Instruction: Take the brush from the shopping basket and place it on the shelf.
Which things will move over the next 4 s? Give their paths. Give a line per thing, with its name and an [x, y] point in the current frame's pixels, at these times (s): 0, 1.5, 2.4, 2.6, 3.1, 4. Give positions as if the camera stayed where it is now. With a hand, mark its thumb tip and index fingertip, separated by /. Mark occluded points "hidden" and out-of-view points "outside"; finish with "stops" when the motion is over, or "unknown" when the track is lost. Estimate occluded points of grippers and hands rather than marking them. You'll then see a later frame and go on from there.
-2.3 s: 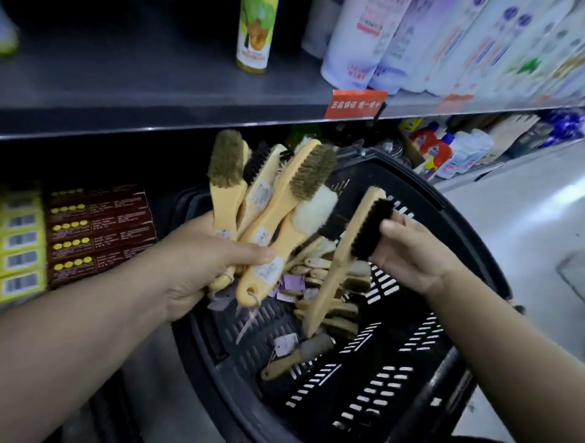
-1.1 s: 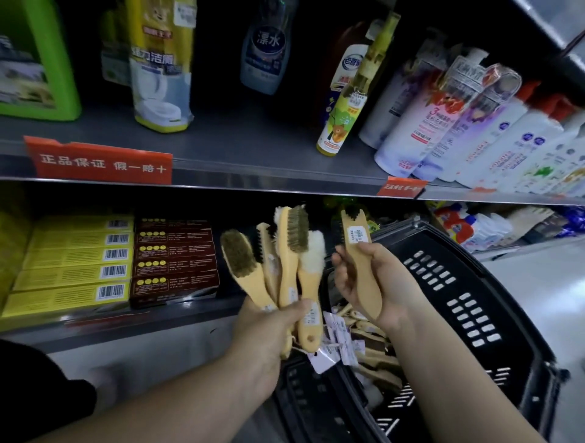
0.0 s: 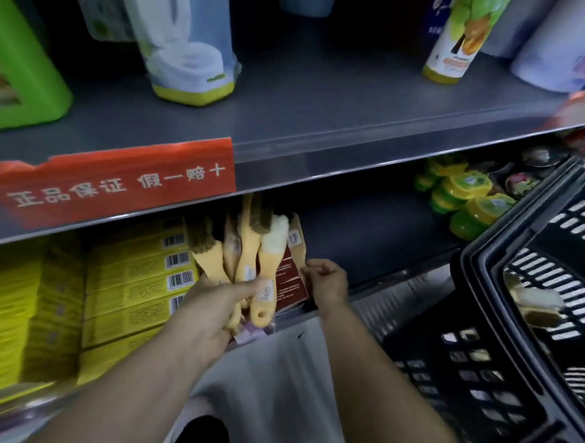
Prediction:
wooden brush with white fluffy head: [270, 265] [316, 246] [321, 242] [321, 242] [321, 242] hidden
wooden brush with brown bristles: [251, 236] [287, 236] [344, 237] [333, 242] [335, 239] hidden
notched wooden brush with black bristles: [232, 247] [266, 250] [287, 253] [296, 250] [302, 254] [336, 247]
wooden brush with brown bristles: [209, 258] [249, 260] [259, 255] [265, 252] [271, 250] [301, 244]
left hand: [268, 283]/[261, 271] [295, 266]/[284, 260] [301, 265]/[293, 258] [302, 262]/[298, 255] [305, 263]/[305, 255] [327, 259]/[328, 257]
right hand: [307, 273]/[305, 266] [324, 255]/[316, 245] [348, 252]/[346, 256] [341, 258]/[339, 257] [316, 295]/[319, 278] [340, 274]/[335, 264]

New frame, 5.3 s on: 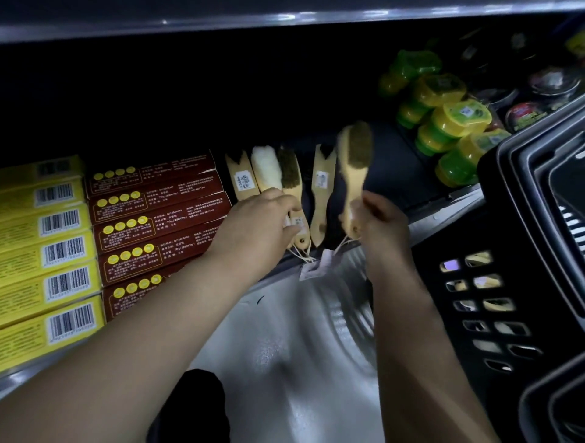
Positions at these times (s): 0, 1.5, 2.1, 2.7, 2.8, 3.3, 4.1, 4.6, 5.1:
black plastic shopping basket: [512, 279] [512, 279] [530, 282] [576, 297] outside outside outside stops
wooden brush with white fluffy head: [270, 181] [286, 187] stops
wooden brush with brown bristles: [293, 194] hidden [319, 191] stops
wooden brush with brown bristles: [354, 175] hidden [379, 181] stops
double-sided brown and white wooden brush: hidden hidden outside outside outside outside outside [510, 309] outside
left hand: [300, 220]/[300, 199] outside outside outside outside outside outside outside outside
right hand: [352, 203]/[348, 195] outside outside [584, 379]/[556, 257] outside/[569, 270] outside outside [519, 325]/[513, 325] outside

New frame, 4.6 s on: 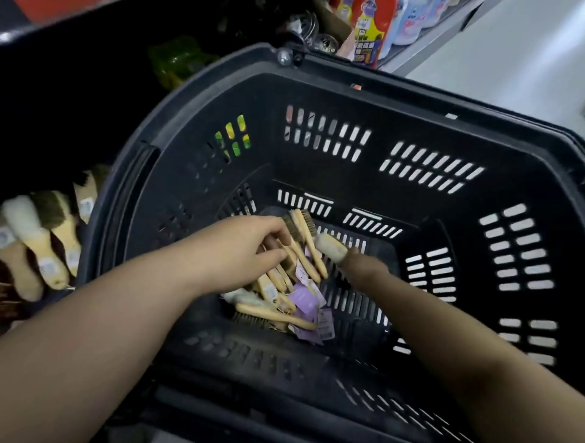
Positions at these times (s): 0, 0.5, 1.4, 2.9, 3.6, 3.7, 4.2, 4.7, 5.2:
double-sided brown and white wooden brush: [335, 249] [227, 220] [135, 198] [95, 147] [55, 148] [57, 139] [22, 127] [5, 129] outside
wooden brush with brown bristles: hidden hidden [254, 275] [154, 177] [121, 164] [119, 158] [81, 150] hidden hidden
wooden brush with white fluffy head: hidden hidden hidden hidden [150, 160] [147, 153] [111, 142] [98, 139] outside
wooden brush with brown bristles: hidden hidden hidden hidden hidden hidden hidden [182, 142] outside
left hand: [290, 250]/[297, 244] [219, 223]/[243, 239] [173, 233]/[191, 209] [136, 175]/[168, 175] [130, 193]/[186, 170] [149, 199]/[182, 171] [117, 173]/[125, 162] [99, 169]/[117, 163] outside
right hand: [346, 260]/[350, 260] [246, 228]/[229, 256] [264, 299]/[261, 303] [238, 265]/[249, 262] [123, 177]/[156, 231] [147, 139]/[161, 223] [237, 269]/[249, 263] [188, 158]/[162, 161] outside

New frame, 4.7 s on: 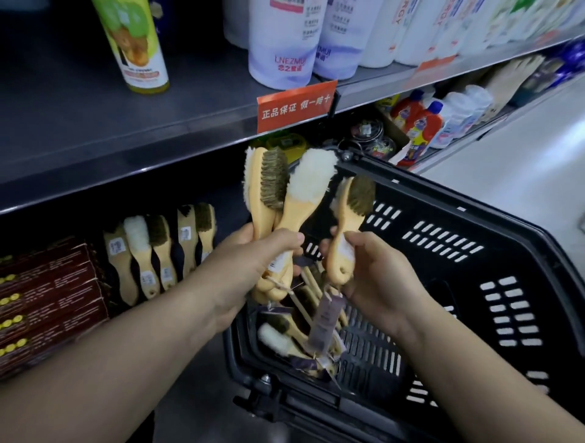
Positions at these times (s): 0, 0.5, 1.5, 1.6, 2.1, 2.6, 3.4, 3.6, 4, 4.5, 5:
double-sided brown and white wooden brush: [263, 206] [98, 256] [124, 231] [123, 229] [153, 233] [161, 232] [184, 240] [186, 238] [198, 236] [212, 234] [231, 215]
wooden brush with brown bristles: hidden hidden [157, 261] [161, 250] [175, 256] [195, 259] [241, 219] stops
wooden brush with white fluffy head: [297, 215] [149, 260] [154, 225] [154, 224] [173, 230] [189, 231] [201, 237] [201, 234] [253, 200] [255, 209] [254, 207]
wooden brush with brown bristles: [348, 227] [201, 240] [230, 228] [234, 224] [222, 225] stops
left hand: [299, 235]/[297, 229] [148, 297]/[149, 275] [160, 242]/[163, 245] [160, 243]/[169, 243] [175, 251]/[190, 248] [185, 250]/[190, 241] [199, 251]/[202, 247] [204, 247]/[205, 243] [197, 245]/[212, 237] [214, 251]/[216, 244] [209, 245]/[216, 238]
right hand: [340, 233]/[325, 233] [188, 257]/[167, 260] [232, 238]/[230, 253] [232, 234]/[233, 245] [224, 232]/[229, 232] [194, 251]/[192, 247] [248, 232]/[242, 233] [242, 226]/[238, 230] [247, 224]/[244, 231] [260, 228]/[261, 228] [233, 239]/[230, 238]

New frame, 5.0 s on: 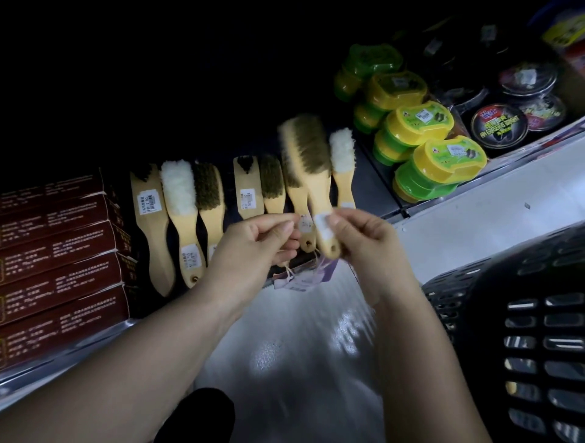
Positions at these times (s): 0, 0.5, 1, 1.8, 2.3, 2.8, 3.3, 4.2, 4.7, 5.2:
double-sided brown and white wooden brush: [314, 181] [360, 171] [362, 169] [369, 167] stops
notched wooden brush with black bristles: hidden hidden hidden hidden [486, 338] outside outside outside outside outside
double-sided brown and white wooden brush: hidden hidden hidden hidden [452, 370] [439, 370] [428, 370] outside outside outside
double-sided brown and white wooden brush: hidden hidden hidden [506, 428] [506, 428] [506, 428] [506, 428] [506, 428] [506, 428] [563, 360]
left hand: [291, 223]/[303, 214] [338, 270]/[343, 228] [348, 270]/[359, 234] outside outside outside outside outside outside outside
right hand: [326, 218]/[319, 216] [372, 195]/[359, 200] [376, 180]/[376, 165] [561, 352]/[558, 359] [491, 383]/[479, 380] outside [454, 396]/[444, 371] outside [497, 392]/[483, 390] [518, 378]/[500, 357]

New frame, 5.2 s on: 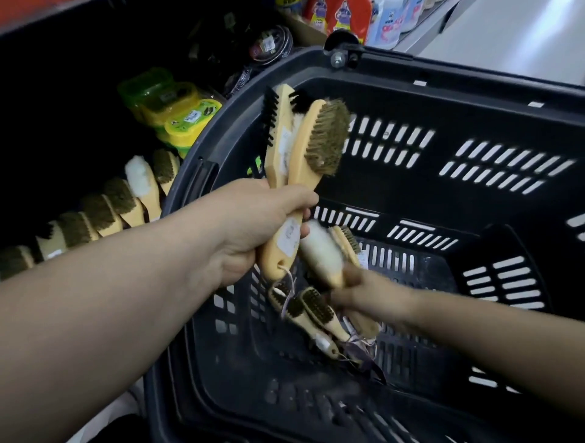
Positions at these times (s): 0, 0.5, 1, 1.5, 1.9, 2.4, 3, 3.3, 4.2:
notched wooden brush with black bristles: [279, 151] [289, 157] [276, 143] [279, 140] [263, 132] outside outside outside outside
double-sided brown and white wooden brush: [302, 187] [309, 190] [296, 184] [301, 180] [299, 164] outside outside outside outside
double-sided brown and white wooden brush: [335, 269] [348, 204] [329, 191] [324, 189] [328, 163] outside outside outside outside
wooden brush with brown bristles: [303, 322] [303, 322] [303, 322] [291, 333] [363, 191] outside outside outside outside
left hand: [318, 201]/[317, 205] [347, 199]/[352, 216] [316, 229]/[311, 206] [316, 225]/[311, 204] [327, 205]/[330, 185] outside/[34, 261] outside outside outside
right hand: [321, 299]/[317, 287] [324, 210]/[337, 237] [322, 312]/[309, 292] [296, 339]/[293, 314] [364, 180]/[333, 171] [16, 233]/[3, 207] outside outside outside

